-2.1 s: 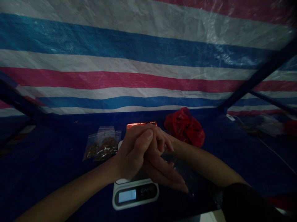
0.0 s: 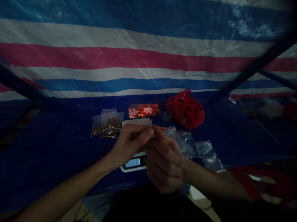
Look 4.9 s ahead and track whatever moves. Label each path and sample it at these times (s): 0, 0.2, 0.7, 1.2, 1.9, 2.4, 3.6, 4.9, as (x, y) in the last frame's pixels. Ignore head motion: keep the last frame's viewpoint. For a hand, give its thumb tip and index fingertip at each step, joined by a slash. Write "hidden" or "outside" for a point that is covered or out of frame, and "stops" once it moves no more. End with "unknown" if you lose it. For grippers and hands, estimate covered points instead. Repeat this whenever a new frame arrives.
left hand: (154, 131)/(163, 140) (151, 131)/(159, 134) (147, 129)/(157, 131) (146, 129)/(156, 131) (148, 128)/(156, 132) (148, 129)/(157, 131) (154, 133)/(165, 135) (152, 139)/(162, 141)
right hand: (154, 124)/(181, 161) (151, 125)/(172, 162) (143, 133)/(153, 161) (144, 127)/(163, 161) (143, 129)/(160, 161) (144, 132)/(170, 165) (151, 134)/(183, 167) (170, 173)/(159, 165)

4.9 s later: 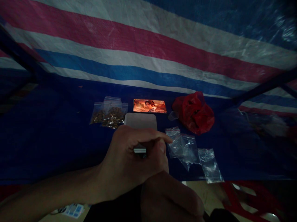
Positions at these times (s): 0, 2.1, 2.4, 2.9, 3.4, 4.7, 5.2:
red plastic bag: (194, 113) (194, 113) (194, 113) (194, 113) (194, 110) (186, 109) (185, 111)
empty clear zip bag: (210, 165) (210, 165) (210, 165) (209, 161) (200, 148) stops
left hand: (164, 141)/(175, 146) (164, 143)/(170, 154) (170, 146)/(179, 153) (109, 96)/(104, 101) (98, 93)/(98, 87) (112, 106)/(118, 106) (113, 108)/(119, 107)
right hand: (183, 186)/(163, 168) (173, 143)/(193, 201) (167, 139)/(190, 203) (205, 166)/(204, 149) (202, 122)/(193, 121) (193, 107)/(187, 105) (192, 105)/(186, 102)

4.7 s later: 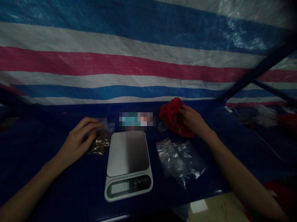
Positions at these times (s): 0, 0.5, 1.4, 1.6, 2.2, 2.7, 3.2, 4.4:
right hand: (181, 114)/(175, 112) (180, 112)/(174, 110) (168, 125)/(162, 127) (164, 128)/(157, 124) (167, 121)/(167, 122) (175, 115)/(174, 116) (184, 115)/(181, 119) (177, 115)/(171, 115)

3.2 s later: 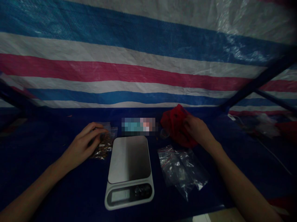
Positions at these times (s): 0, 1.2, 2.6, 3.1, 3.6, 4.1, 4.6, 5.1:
left hand: (100, 137)/(108, 133) (99, 137)/(107, 134) (99, 136)/(107, 133) (99, 136)/(107, 133) (111, 140)/(117, 136) (147, 165)/(145, 168) (143, 165)/(145, 172) (143, 166)/(142, 174)
right hand: (186, 122)/(183, 125) (180, 122)/(173, 121) (168, 130)/(163, 128) (171, 129)/(172, 131) (157, 143)/(154, 143) (148, 163)/(152, 174) (146, 167)/(149, 175) (145, 170)/(147, 178)

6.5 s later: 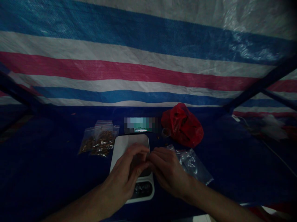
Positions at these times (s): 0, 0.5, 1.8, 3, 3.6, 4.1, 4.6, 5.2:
left hand: (143, 161)/(148, 154) (141, 161)/(141, 157) (138, 160)/(134, 160) (140, 165)/(138, 153) (135, 171)/(141, 169) (141, 165)/(147, 167) (137, 168)/(141, 171) (122, 147)/(116, 135)
right hand: (148, 164)/(147, 169) (146, 165)/(146, 174) (145, 168)/(144, 176) (146, 170)/(145, 177) (146, 172)/(144, 177) (150, 164)/(148, 173) (144, 172)/(144, 178) (189, 113)/(187, 116)

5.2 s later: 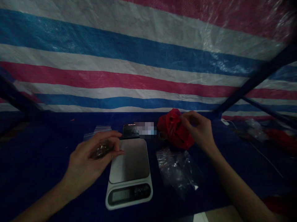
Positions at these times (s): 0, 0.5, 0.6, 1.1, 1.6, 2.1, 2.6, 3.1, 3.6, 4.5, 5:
left hand: (122, 148)/(118, 137) (102, 134)/(108, 129) (102, 137)/(110, 132) (99, 136)/(106, 136) (99, 136)/(106, 136) (102, 137)/(108, 138) (102, 138)/(109, 140) (103, 139)/(111, 141) (103, 140)/(111, 141) (102, 138)/(109, 140) (101, 137)/(109, 140)
right hand: (181, 117)/(180, 120) (176, 125)/(176, 126) (175, 125)/(174, 128) (179, 126)/(171, 122) (184, 122)/(178, 121) (168, 134)/(162, 134) (166, 137)/(158, 135) (160, 135)/(158, 136) (164, 139)/(161, 139) (168, 138)/(163, 137) (158, 139)/(155, 137)

